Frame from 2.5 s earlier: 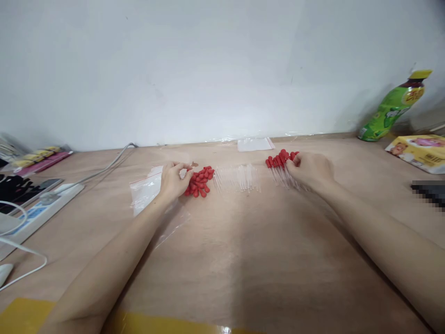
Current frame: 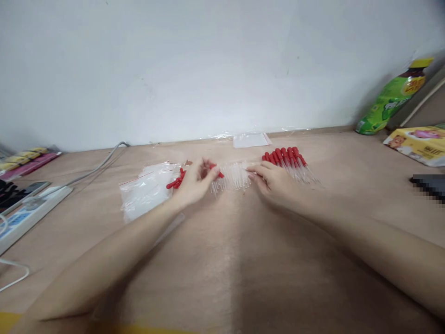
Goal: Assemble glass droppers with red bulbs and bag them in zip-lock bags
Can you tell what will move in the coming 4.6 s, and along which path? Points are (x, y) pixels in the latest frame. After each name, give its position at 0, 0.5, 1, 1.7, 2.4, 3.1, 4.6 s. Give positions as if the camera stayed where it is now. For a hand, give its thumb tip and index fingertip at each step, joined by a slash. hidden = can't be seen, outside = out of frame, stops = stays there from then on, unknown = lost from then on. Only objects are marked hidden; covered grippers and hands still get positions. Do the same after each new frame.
red rubber bulb: (216, 172) (232, 197) (234, 199) (238, 208) (237, 209) (267, 156) hidden
clear glass dropper tube: (249, 172) (253, 196) (253, 201) (256, 207) (253, 208) (276, 172) hidden
left hand: (218, 167)/(217, 165) (241, 201)/(232, 197) (240, 202)/(243, 197) (243, 211)/(247, 211) (244, 213)/(246, 209) (238, 207)/(238, 192) (208, 171)/(205, 176)
right hand: (252, 175)/(246, 171) (260, 201)/(253, 198) (261, 206)/(252, 204) (261, 209)/(251, 209) (255, 210)/(252, 213) (264, 158)/(269, 164) (277, 178)/(283, 181)

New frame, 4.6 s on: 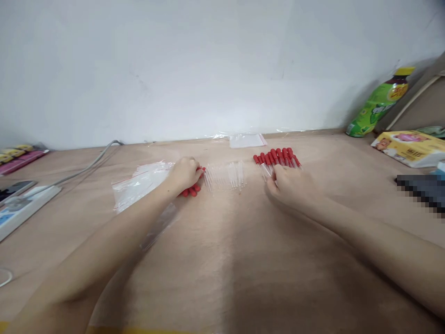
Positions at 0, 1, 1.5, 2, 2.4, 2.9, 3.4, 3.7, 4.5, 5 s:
red rubber bulb: (200, 171) (232, 205) (230, 202) (232, 207) (230, 205) (232, 201) (232, 202) (231, 203) (262, 158) (261, 158)
clear glass dropper tube: (268, 173) (250, 198) (248, 204) (248, 205) (247, 204) (247, 200) (246, 202) (245, 203) (270, 173) (269, 173)
left hand: (204, 171)/(201, 176) (235, 207)/(239, 205) (232, 204)/(235, 204) (236, 209)/(240, 209) (237, 208)/(239, 206) (235, 204)/(238, 198) (236, 206)/(238, 202) (237, 207)/(238, 203) (232, 202)/(235, 188) (233, 202)/(234, 196)
right hand: (272, 178)/(278, 181) (257, 202)/(251, 200) (255, 207)/(247, 204) (254, 207)/(247, 206) (252, 204)/(248, 204) (251, 201)/(247, 201) (251, 203)/(245, 203) (248, 204)/(243, 205) (260, 165)/(263, 172) (260, 162)/(264, 164)

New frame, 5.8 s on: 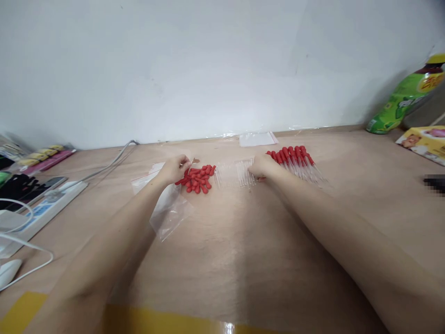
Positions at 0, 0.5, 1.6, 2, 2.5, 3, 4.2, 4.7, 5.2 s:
red rubber bulb: (186, 171) (217, 171) (237, 188) (236, 188) (240, 199) (239, 199) (284, 154) hidden hidden
clear glass dropper tube: (251, 173) (257, 167) (254, 189) (254, 189) (255, 198) (254, 199) (292, 170) hidden hidden
red rubber bulb: hidden hidden hidden hidden hidden hidden hidden (199, 170) (194, 153)
left hand: (191, 164)/(189, 167) (223, 172)/(221, 169) (240, 192)/(244, 188) (240, 191)/(243, 188) (244, 201)/(248, 201) (246, 202)/(247, 200) (198, 164)/(196, 165) (207, 172)/(205, 173) (195, 156)/(198, 154)
right hand: (252, 173)/(254, 170) (254, 167)/(256, 164) (260, 194)/(255, 192) (260, 195)/(254, 193) (261, 198)/(254, 199) (259, 199)/(258, 204) (278, 159)/(284, 165) (270, 170)/(272, 172) (268, 172)/(271, 174)

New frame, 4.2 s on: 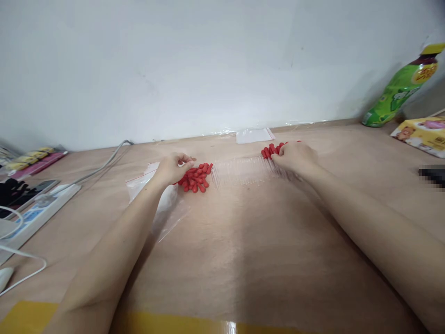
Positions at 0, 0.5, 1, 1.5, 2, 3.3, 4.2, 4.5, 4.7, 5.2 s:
red rubber bulb: hidden (195, 169) (189, 151) (230, 176) (229, 180) (234, 195) (289, 145) (295, 145) (295, 146) hidden
clear glass dropper tube: hidden (264, 170) (262, 171) (254, 173) (248, 181) (249, 194) (301, 159) (305, 160) (306, 161) hidden
left hand: (194, 163)/(192, 164) (203, 170)/(202, 171) (191, 155)/(194, 152) (233, 178)/(232, 176) (235, 182)/(235, 179) (242, 198)/(242, 196) (202, 166)/(198, 166) (200, 167)/(194, 169) (200, 167)/(193, 172) (202, 167)/(197, 169)
right hand: (275, 155)/(281, 160) (267, 166)/(269, 168) (265, 169)/(268, 170) (262, 177)/(256, 175) (256, 186)/(251, 184) (253, 193)/(252, 199) (288, 154)/(294, 162) (292, 154)/(297, 160) (289, 155)/(295, 161) (275, 155)/(282, 161)

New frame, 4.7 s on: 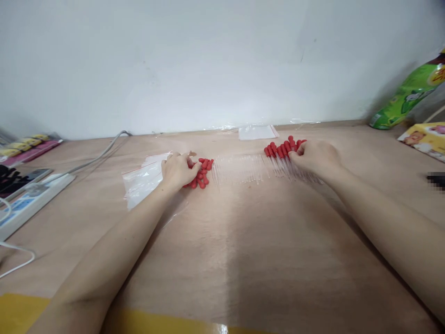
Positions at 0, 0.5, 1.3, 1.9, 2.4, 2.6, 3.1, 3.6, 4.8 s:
red rubber bulb: hidden (194, 164) (212, 159) (239, 180) (235, 181) (235, 185) (238, 192) (237, 193) (291, 145)
clear glass dropper tube: hidden hidden (260, 155) (259, 183) (255, 185) (254, 189) (255, 193) (254, 193) (300, 161)
left hand: (200, 163)/(193, 167) (202, 162)/(197, 164) (212, 162)/(213, 159) (238, 184)/(244, 179) (240, 186)/(241, 180) (241, 187)/(243, 185) (244, 194)/(245, 195) (246, 198)/(245, 193) (207, 175)/(202, 178)
right hand: (293, 155)/(298, 161) (278, 153)/(286, 160) (261, 160)/(264, 163) (268, 188)/(258, 184) (265, 191)/(258, 188) (264, 195)/(256, 193) (264, 193)/(257, 194) (260, 193)/(256, 197) (283, 157)/(289, 164)

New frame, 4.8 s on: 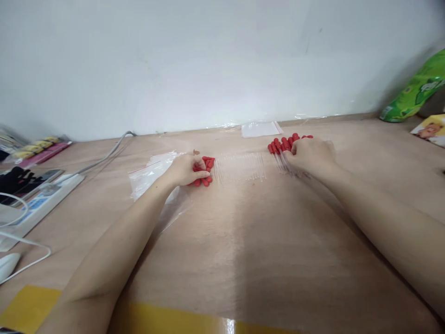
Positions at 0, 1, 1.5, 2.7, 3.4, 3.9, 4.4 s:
red rubber bulb: (197, 167) (204, 148) (235, 181) (237, 191) (237, 193) (236, 192) hidden
clear glass dropper tube: hidden (264, 164) (263, 167) (254, 190) (253, 192) (251, 192) hidden
left hand: (210, 173)/(206, 176) (204, 151)/(206, 146) (239, 184)/(242, 182) (240, 192)/(246, 190) (244, 196)/(246, 193) (244, 196)/(246, 192) (198, 158)/(196, 159)
right hand: (287, 153)/(293, 160) (261, 159)/(266, 162) (269, 170)/(262, 165) (262, 190)/(254, 190) (259, 192)/(257, 198) (255, 191)/(258, 200) unknown

